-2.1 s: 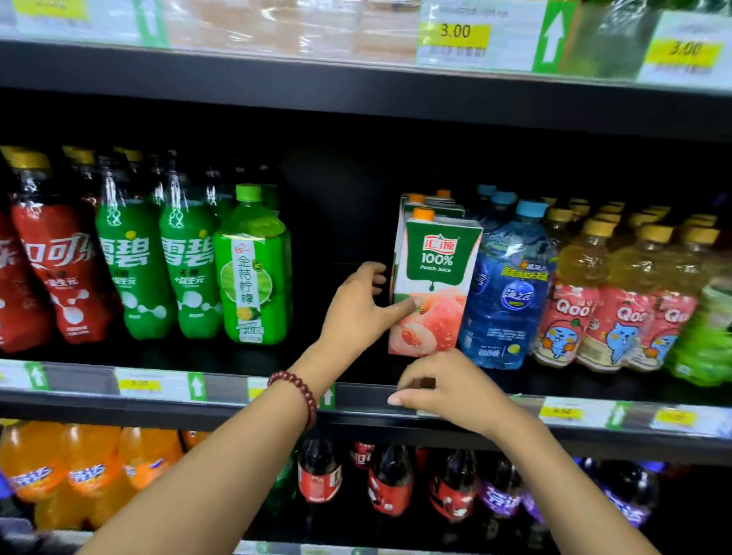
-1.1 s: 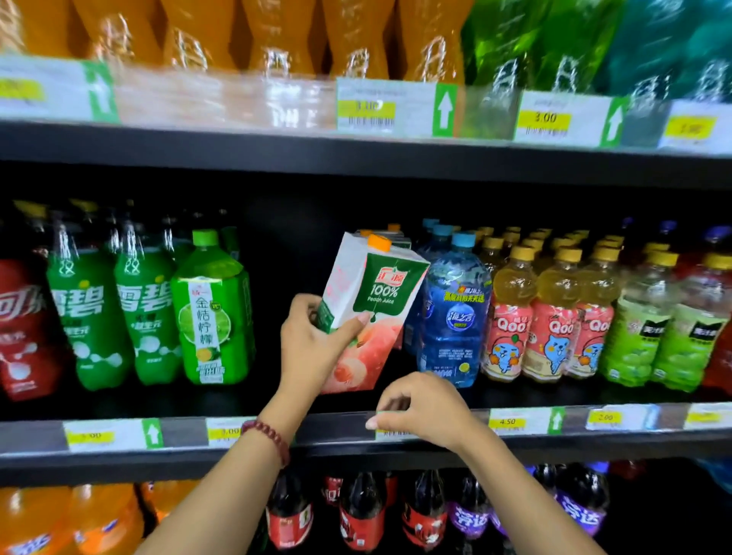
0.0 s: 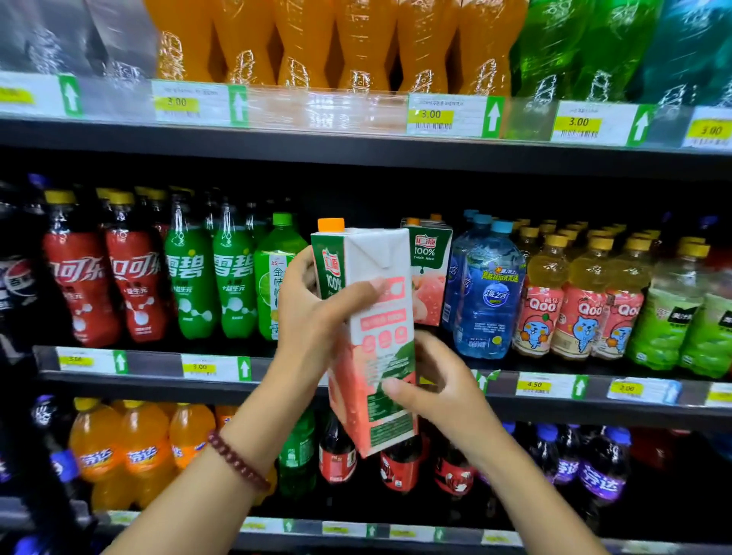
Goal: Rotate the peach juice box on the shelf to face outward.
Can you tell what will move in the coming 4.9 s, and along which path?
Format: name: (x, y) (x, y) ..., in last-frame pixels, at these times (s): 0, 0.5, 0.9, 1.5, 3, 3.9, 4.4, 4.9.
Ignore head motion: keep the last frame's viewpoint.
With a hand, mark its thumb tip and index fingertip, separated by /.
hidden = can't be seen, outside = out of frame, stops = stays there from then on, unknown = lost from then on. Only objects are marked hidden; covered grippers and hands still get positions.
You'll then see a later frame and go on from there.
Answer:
peach juice carton with orange cap: (368, 338) (359, 302) (364, 315) (391, 282) (340, 285) stops
peach juice carton with orange cap: (427, 275) (427, 275) (427, 275) (427, 275) (427, 275) (418, 275) (417, 277) (404, 281)
left hand: (377, 290)/(353, 259) (398, 280)/(330, 251) (367, 288)/(345, 248) (329, 329)/(311, 353) (324, 326)/(313, 346) (373, 331)/(357, 350) stops
right hand: (376, 402)/(382, 342) (322, 387)/(399, 312) (355, 364)/(368, 305) (381, 305)/(408, 280) (338, 307)/(354, 278) (435, 254)/(436, 228) (418, 259)/(436, 220) (390, 273)/(418, 252)

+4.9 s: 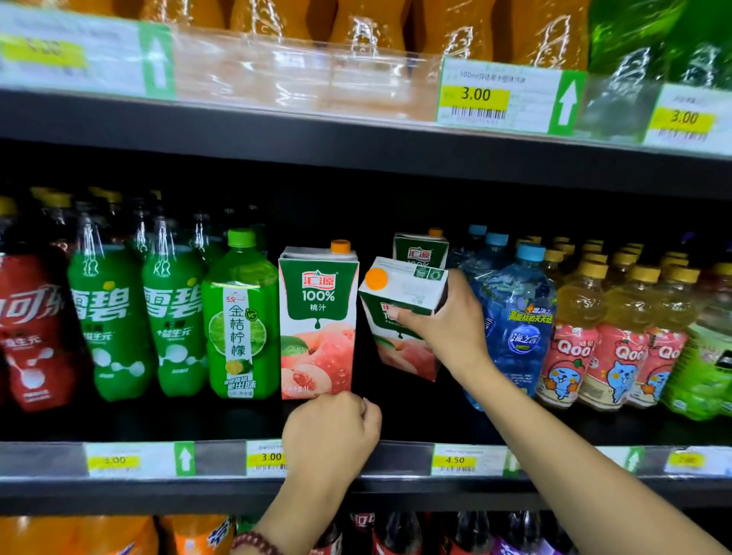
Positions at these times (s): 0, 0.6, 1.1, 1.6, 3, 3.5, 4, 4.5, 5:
peach juice carton with orange cap: (405, 318) (506, 330) (487, 417) (522, 400) (413, 331) (403, 342) (387, 357) (321, 356) (314, 347)
left hand: (366, 390)/(347, 414) (428, 378)/(397, 345) (475, 444)/(457, 448) outside/(476, 362) (355, 418)/(309, 447) (347, 414)/(307, 453) (337, 420)/(306, 459) (295, 421)/(259, 464) (294, 420)/(265, 463)
right hand: (389, 310)/(424, 282) (529, 261)/(559, 252) (705, 370)/(522, 264) (518, 318)/(551, 270) (406, 294)/(457, 263) (404, 308)/(428, 276) (387, 323)/(411, 285) (316, 315)/(349, 282) (294, 326)/(343, 282)

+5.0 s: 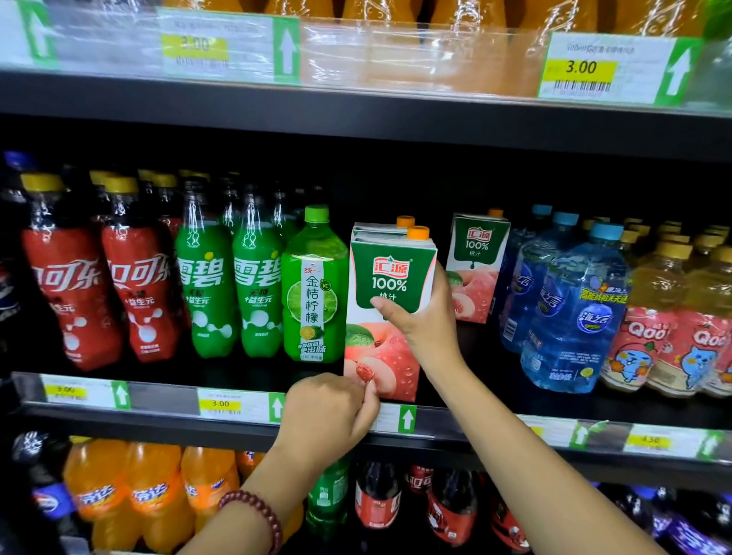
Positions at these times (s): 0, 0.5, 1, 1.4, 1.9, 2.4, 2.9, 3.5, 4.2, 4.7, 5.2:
peach juice carton with orange cap: (388, 318) (386, 307) (383, 296) (383, 290) (381, 284) stops
peach juice carton with orange cap: (474, 269) (474, 269) (474, 269) (474, 269) (474, 269) (474, 269) (467, 269) (467, 273) (469, 291) (556, 305) (641, 393)
left hand: (370, 382)/(345, 417) (369, 381)/(344, 415) (368, 381)/(344, 415) (367, 380)/(343, 415) (366, 380)/(343, 414) (382, 373)/(359, 403) (409, 373)/(388, 411) (408, 373)/(387, 411) (413, 373)/(389, 411) (544, 364)/(472, 292) (602, 368)/(564, 357)
right hand: (370, 297)/(410, 260) (369, 285)/(404, 253) (367, 273)/(402, 245) (371, 268)/(402, 242) (372, 270)/(403, 240) (387, 270)/(399, 251) (458, 257)/(478, 233) (494, 268)/(487, 232) (464, 290)/(486, 241) (545, 268)/(594, 213) outside/(664, 154)

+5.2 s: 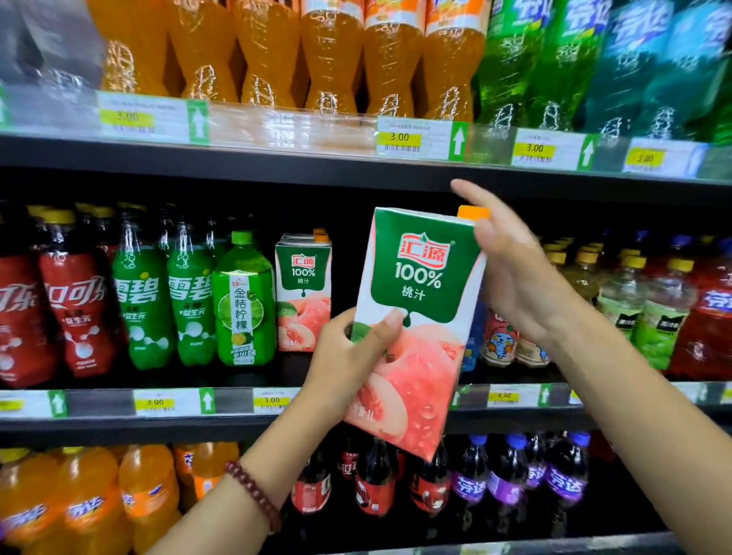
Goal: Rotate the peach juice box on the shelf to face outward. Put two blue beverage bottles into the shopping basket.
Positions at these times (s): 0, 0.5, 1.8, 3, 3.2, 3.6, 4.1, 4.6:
peach juice carton with orange cap: (412, 330) (417, 325) (318, 311) (298, 314) stops
blue beverage bottle: (453, 302) (453, 302) (453, 302) (453, 302) (453, 302) (453, 302) (456, 305) (437, 310)
left hand: (400, 320)/(400, 323) (450, 387)/(394, 284) (288, 361)/(255, 388) (277, 370)/(256, 389) (296, 369)/(267, 396) (400, 360)/(376, 379) (392, 369)/(370, 400) (395, 365)/(371, 398)
right hand: (449, 240)/(438, 191) (385, 254)/(433, 205) (313, 279)/(338, 254) (301, 346)/(311, 325) (338, 351)/(344, 338) (450, 326)/(460, 307) (433, 315)/(470, 289) (419, 330)/(449, 298)

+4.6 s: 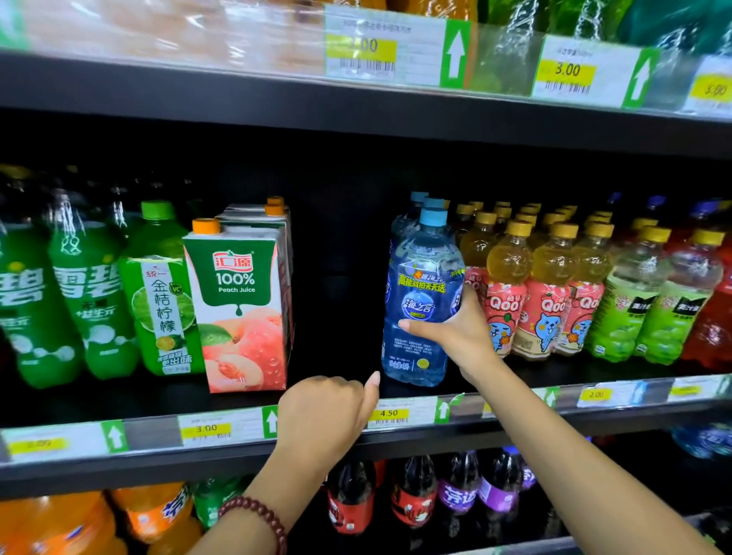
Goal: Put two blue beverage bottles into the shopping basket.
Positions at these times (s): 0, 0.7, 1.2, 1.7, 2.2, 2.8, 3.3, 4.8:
blue beverage bottle: (422, 300) (479, 287) (474, 391) (383, 515) (269, 410) outside hidden hidden
left hand: (370, 374)/(339, 417) (482, 401)/(393, 297) (483, 528)/(449, 388) (442, 539)/(338, 336) (275, 378)/(252, 314) unknown
right hand: (400, 325)/(437, 284) (457, 316)/(474, 267) (517, 315)/(482, 279) (443, 435)/(415, 324) (275, 494)/(279, 377) unknown

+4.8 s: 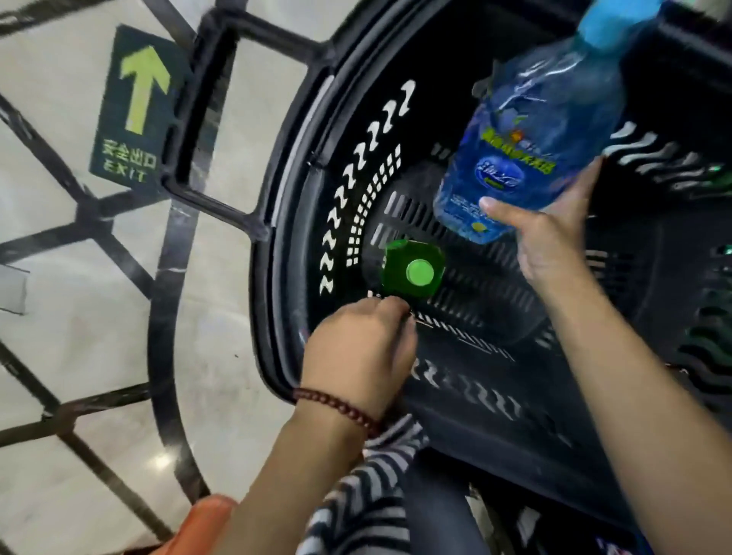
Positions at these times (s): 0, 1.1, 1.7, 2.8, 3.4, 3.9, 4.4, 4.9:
blue beverage bottle: (535, 137) (434, 197) hidden hidden hidden hidden hidden hidden
left hand: (412, 320)/(400, 330) (418, 302)/(404, 296) unknown
right hand: (475, 209)/(537, 153) (455, 242)/(487, 200) unknown

